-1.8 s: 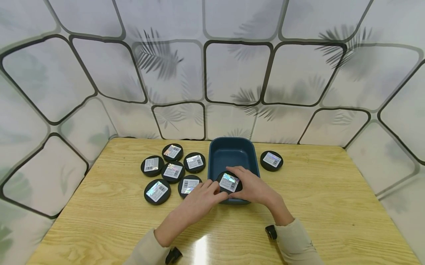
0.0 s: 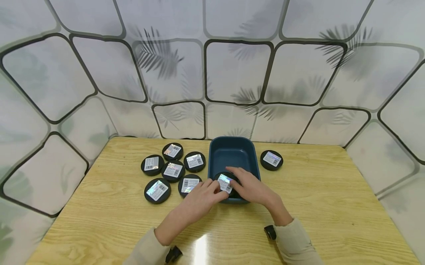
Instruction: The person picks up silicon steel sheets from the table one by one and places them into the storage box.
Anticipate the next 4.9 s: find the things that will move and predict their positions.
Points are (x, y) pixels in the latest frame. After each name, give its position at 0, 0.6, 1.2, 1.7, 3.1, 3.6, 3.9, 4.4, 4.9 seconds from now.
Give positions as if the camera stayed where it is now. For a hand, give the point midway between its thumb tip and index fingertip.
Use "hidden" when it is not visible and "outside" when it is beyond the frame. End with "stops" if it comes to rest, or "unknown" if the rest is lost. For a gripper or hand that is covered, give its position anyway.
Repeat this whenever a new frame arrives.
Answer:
right hand: (227, 174) (230, 175) (230, 175) (231, 172) (265, 153) (267, 155) (268, 157) (269, 158) (269, 161)

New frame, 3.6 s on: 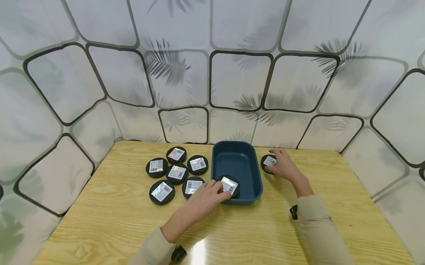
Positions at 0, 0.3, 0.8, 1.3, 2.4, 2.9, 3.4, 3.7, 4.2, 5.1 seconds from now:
black round disc with label: (270, 163) (270, 163) (270, 163) (270, 164) (271, 171) (271, 175) (271, 181) (271, 182) (271, 184) (272, 180)
right hand: (267, 158) (268, 160) (269, 162) (269, 164) (270, 174) (270, 179) (271, 184) (271, 184) (271, 185) (272, 181)

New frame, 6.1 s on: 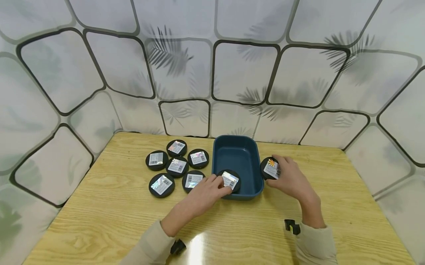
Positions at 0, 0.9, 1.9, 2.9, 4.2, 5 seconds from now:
black round disc with label: (271, 169) (251, 170) (238, 174) (232, 176) stops
right hand: (269, 167) (248, 170) (236, 174) (230, 175) (234, 170) (235, 170)

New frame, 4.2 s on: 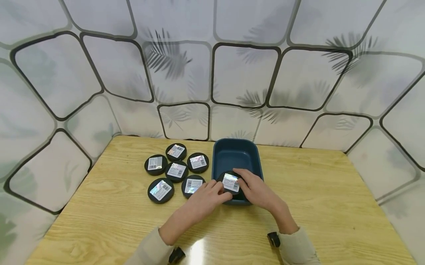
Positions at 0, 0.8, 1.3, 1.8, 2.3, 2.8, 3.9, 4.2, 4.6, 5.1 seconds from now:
right hand: (234, 175) (235, 175) (236, 176) (236, 176) (236, 176) (238, 176) (253, 189) (256, 197) (255, 200) (254, 202)

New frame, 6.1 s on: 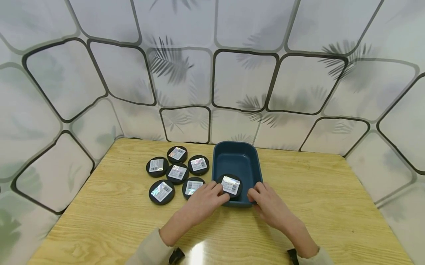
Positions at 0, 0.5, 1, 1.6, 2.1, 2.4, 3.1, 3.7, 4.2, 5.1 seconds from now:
left hand: (224, 198) (224, 198) (224, 198) (222, 200) (220, 198) (205, 183) (177, 180) (173, 183) (171, 189) (170, 189)

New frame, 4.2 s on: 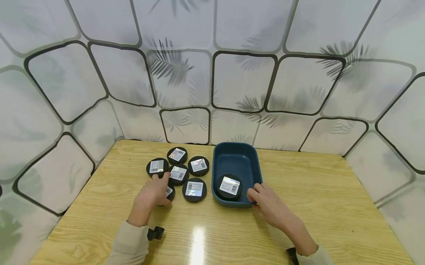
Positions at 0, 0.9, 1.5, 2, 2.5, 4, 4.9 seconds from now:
black round disc with label: (163, 193) (164, 192) (164, 189) (166, 184) (173, 175) (214, 154) (226, 157)
left hand: (171, 189) (170, 190) (169, 185) (172, 180) (178, 171) (218, 152) (231, 157)

